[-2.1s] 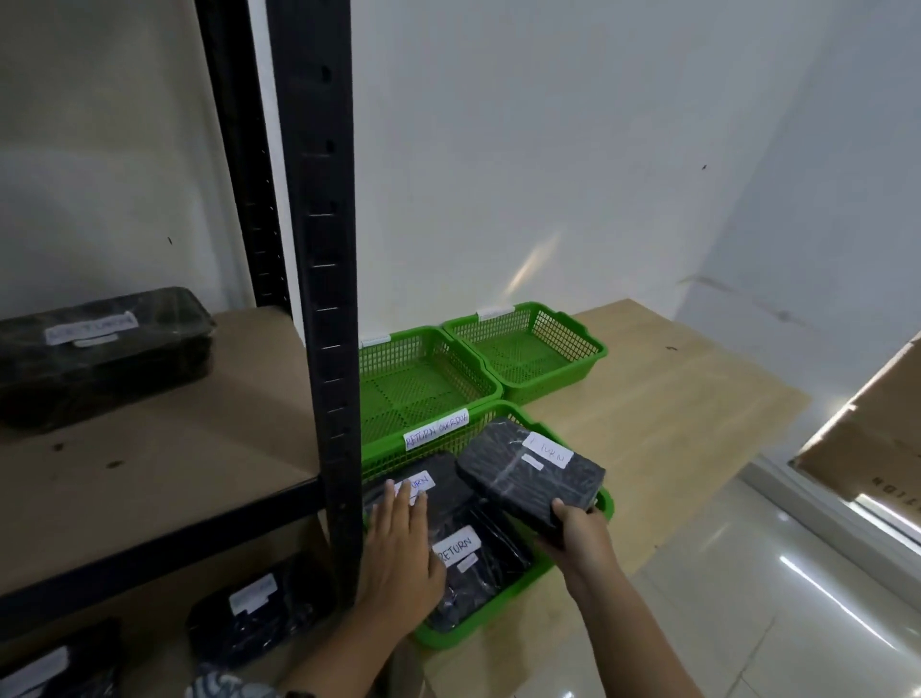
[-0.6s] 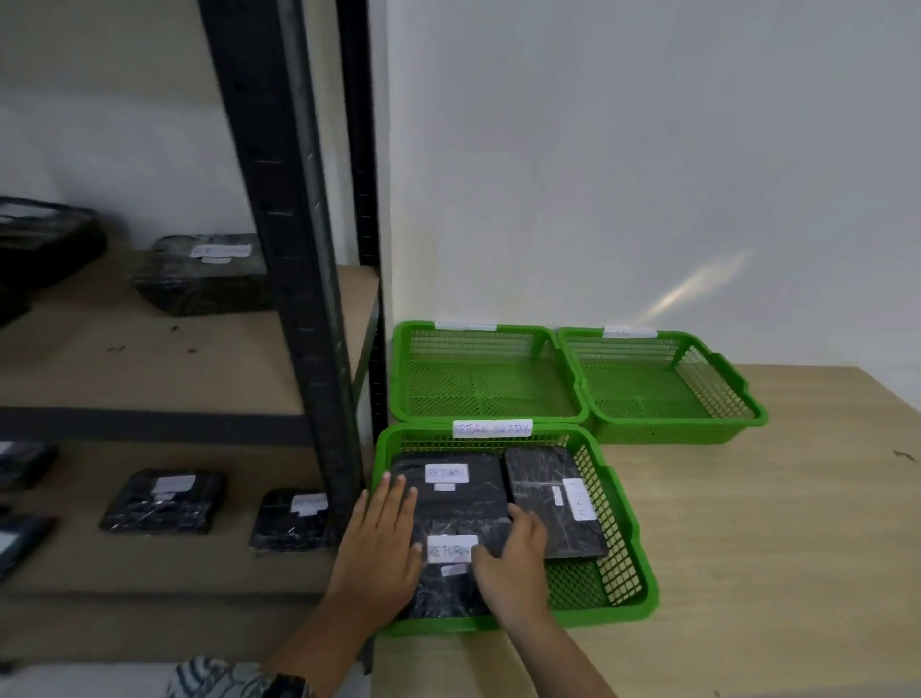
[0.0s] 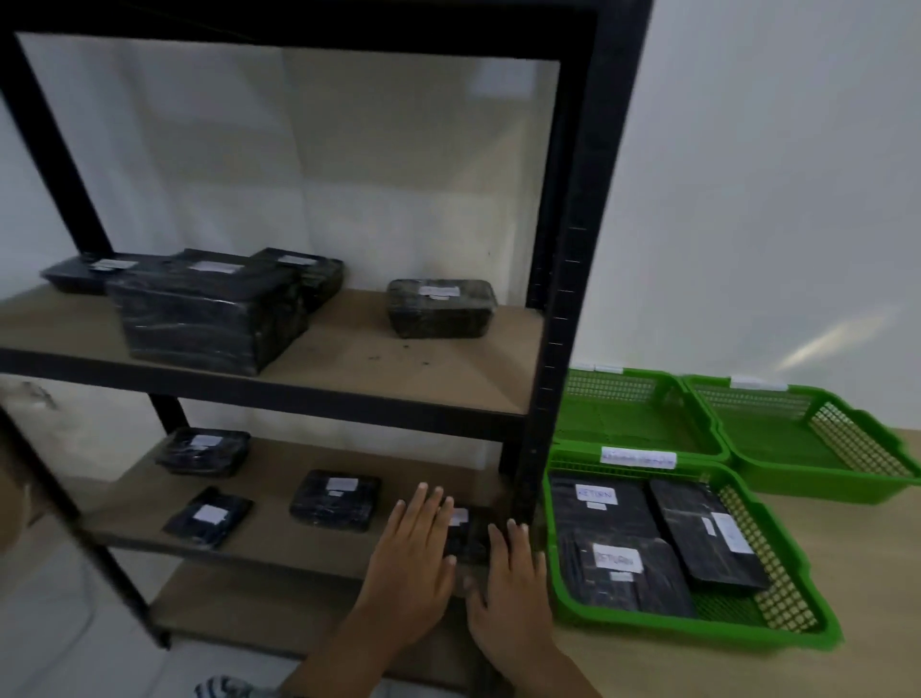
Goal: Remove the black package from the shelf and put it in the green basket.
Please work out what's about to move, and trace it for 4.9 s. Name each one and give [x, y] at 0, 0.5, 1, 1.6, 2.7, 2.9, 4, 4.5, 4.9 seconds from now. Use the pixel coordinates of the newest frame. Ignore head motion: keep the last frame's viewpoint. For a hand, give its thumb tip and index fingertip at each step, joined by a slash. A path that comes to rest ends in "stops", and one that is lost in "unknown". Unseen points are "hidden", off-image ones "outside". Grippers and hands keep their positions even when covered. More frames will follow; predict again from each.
small black RETURN package in shiny wrap: [440, 307] [440, 307] [440, 307] [440, 307] [441, 310] [441, 309] [418, 393] [528, 524] [656, 555]
left hand: [449, 560]/[442, 510] [312, 506]/[313, 461] [358, 367]/[356, 326] [364, 356]/[372, 330] [367, 361]/[375, 341] [368, 361]/[376, 340] [332, 443]/[338, 417] [407, 539]/[420, 498] [546, 575]/[562, 527]
right hand: [465, 587]/[486, 530] [326, 517]/[360, 464] [385, 371]/[412, 328] [466, 288]/[489, 293] [455, 325]/[497, 309] [454, 325]/[496, 309] [408, 425]/[510, 383] [509, 553]/[636, 525] [656, 584]/[754, 569]

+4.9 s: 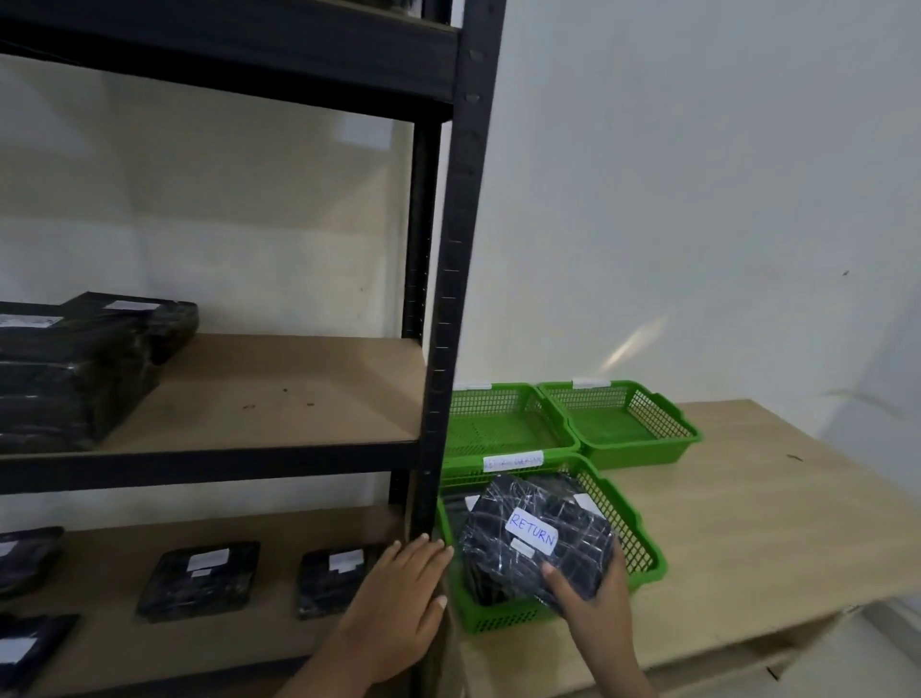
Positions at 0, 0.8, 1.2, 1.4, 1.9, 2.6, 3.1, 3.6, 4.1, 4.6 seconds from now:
small black RETURN package in shiny wrap: [535, 541] [544, 438] [518, 410] [500, 418] [464, 418] stops
left hand: [448, 588]/[456, 538] [492, 483]/[477, 470] [475, 461]/[450, 440] [455, 466]/[421, 440] [449, 450]/[416, 436] [449, 446]/[415, 428] [499, 479]/[476, 440] [440, 601]/[415, 528] [238, 582]/[186, 514] [66, 433]/[38, 369]
right hand: [538, 567]/[605, 531] [550, 453]/[576, 433] [524, 416]/[549, 406] [509, 423]/[529, 413] [478, 420]/[493, 425] [478, 401]/[501, 394] [504, 449]/[506, 426] [462, 560]/[454, 504] [259, 561]/[273, 489] [99, 409]/[118, 357]

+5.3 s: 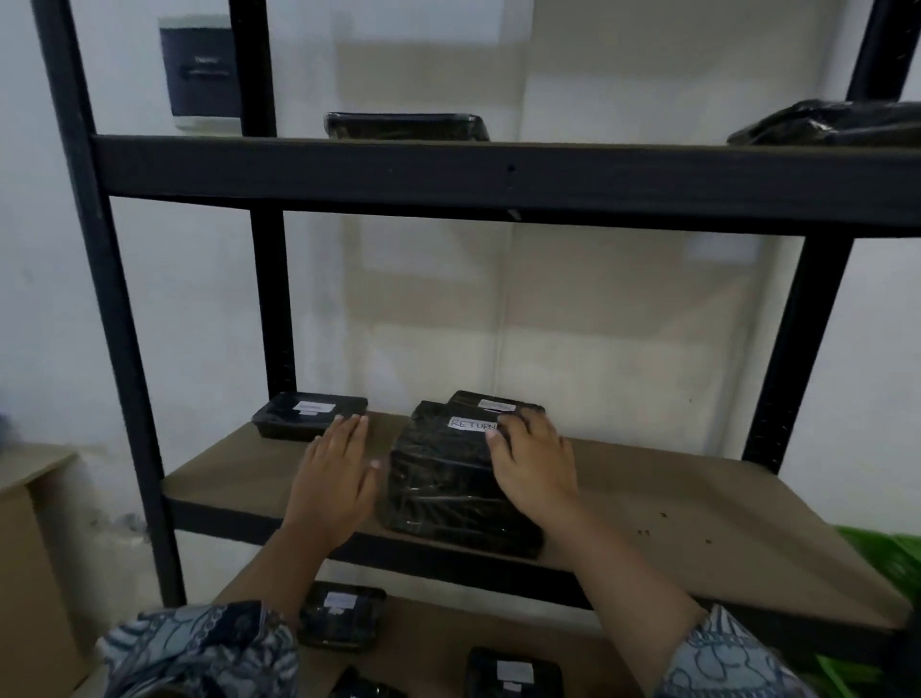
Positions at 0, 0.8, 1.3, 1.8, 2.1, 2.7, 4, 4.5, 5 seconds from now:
large black wrapped RETURN box: [460, 478] [481, 474] [475, 465] [484, 473] stops
black wrapped RETURN package: [497, 406] [497, 406] [497, 406] [497, 406] [497, 406] [497, 406] [518, 382] [527, 351] [553, 411]
left hand: [378, 455]/[363, 414] [384, 493]/[388, 464] [379, 492]/[388, 471] [377, 492]/[386, 468] [380, 491]/[388, 464] [376, 492]/[387, 463] [377, 497]/[385, 469] [374, 486]/[378, 456] [358, 496]/[361, 455]
right hand: [491, 428]/[500, 415] [497, 443]/[524, 448] [490, 483]/[522, 460] [504, 449]/[534, 449] [500, 440]/[533, 458] [539, 391]/[546, 419] [538, 394]/[566, 376] [550, 364]/[589, 344] [590, 431]/[635, 399]

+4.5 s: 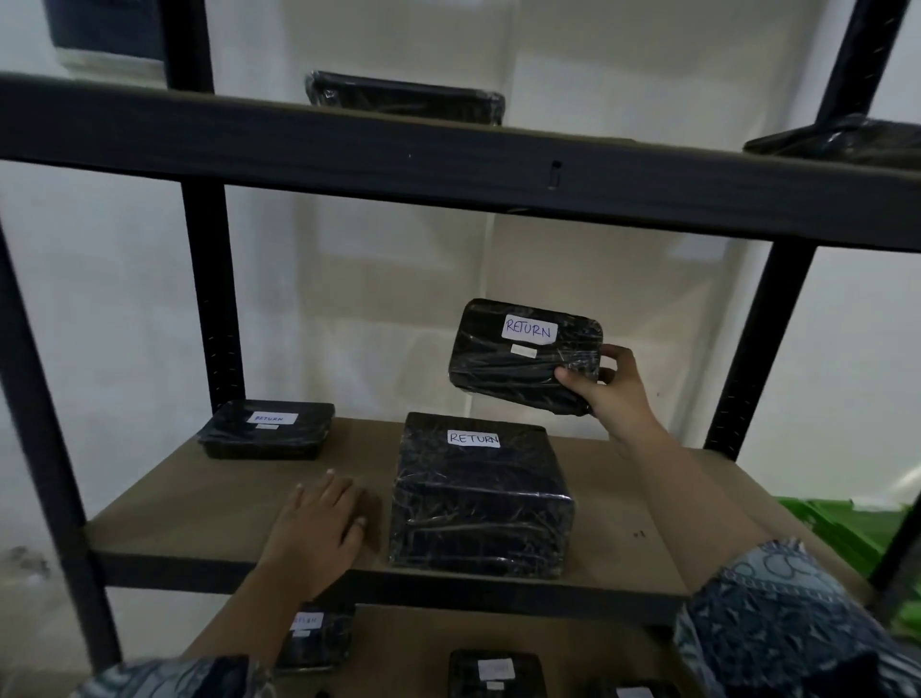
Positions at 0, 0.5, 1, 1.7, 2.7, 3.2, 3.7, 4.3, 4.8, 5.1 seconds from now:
black wrapped RETURN package: [525, 355] [588, 446] outside outside outside [844, 555] [797, 568] [787, 572] stops
left hand: [366, 512]/[362, 474] [361, 535]/[353, 481] outside/[613, 616] outside [894, 639]/[860, 610] [782, 604]/[734, 578] [780, 603]/[731, 590] [793, 598]/[739, 581] outside/[880, 617] outside
right hand: [555, 372]/[590, 349] [620, 451]/[657, 413] [913, 676]/outside outside outside [852, 557]/[846, 553] [800, 577]/[811, 585] [813, 557]/[810, 542] outside/[896, 607] outside

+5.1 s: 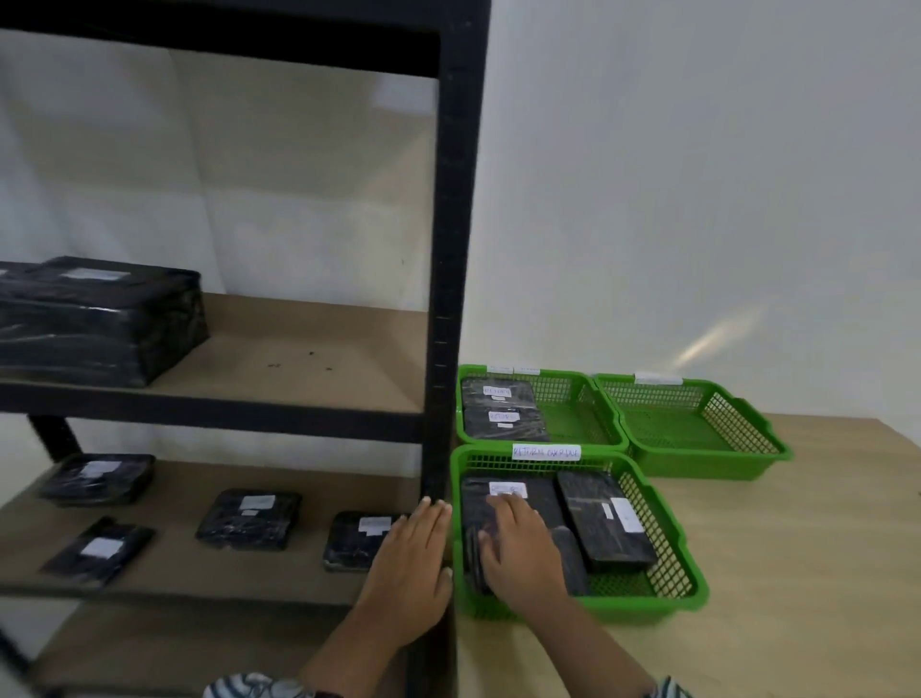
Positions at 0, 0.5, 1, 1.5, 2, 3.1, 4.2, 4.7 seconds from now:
left hand: [447, 575]/[443, 522] [250, 562]/[233, 490] [48, 405]/[49, 360] outside outside outside outside outside
right hand: [483, 527]/[487, 495] [277, 534]/[290, 484] [80, 376]/[92, 331] outside outside outside/[18, 281] outside outside

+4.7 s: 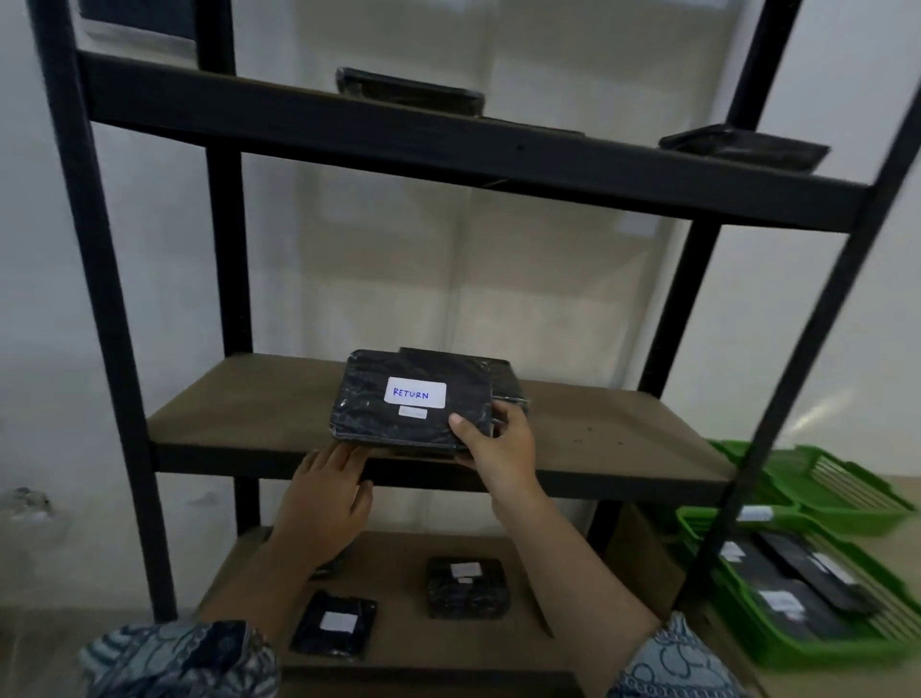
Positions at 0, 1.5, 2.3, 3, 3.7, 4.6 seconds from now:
smooth flat black RETURN package: [413, 402] [855, 536] [745, 471] [712, 472] stops
left hand: [367, 480]/[368, 452] [799, 585]/[797, 560] [692, 501]/[661, 477] [694, 488]/[643, 475] [717, 492]/[676, 473] [768, 697]/[711, 636]
right hand: [452, 418]/[481, 402] [906, 555]/outside [766, 476]/[767, 481] [721, 474]/[715, 481] [734, 465]/[740, 461] [766, 626]/[745, 575]

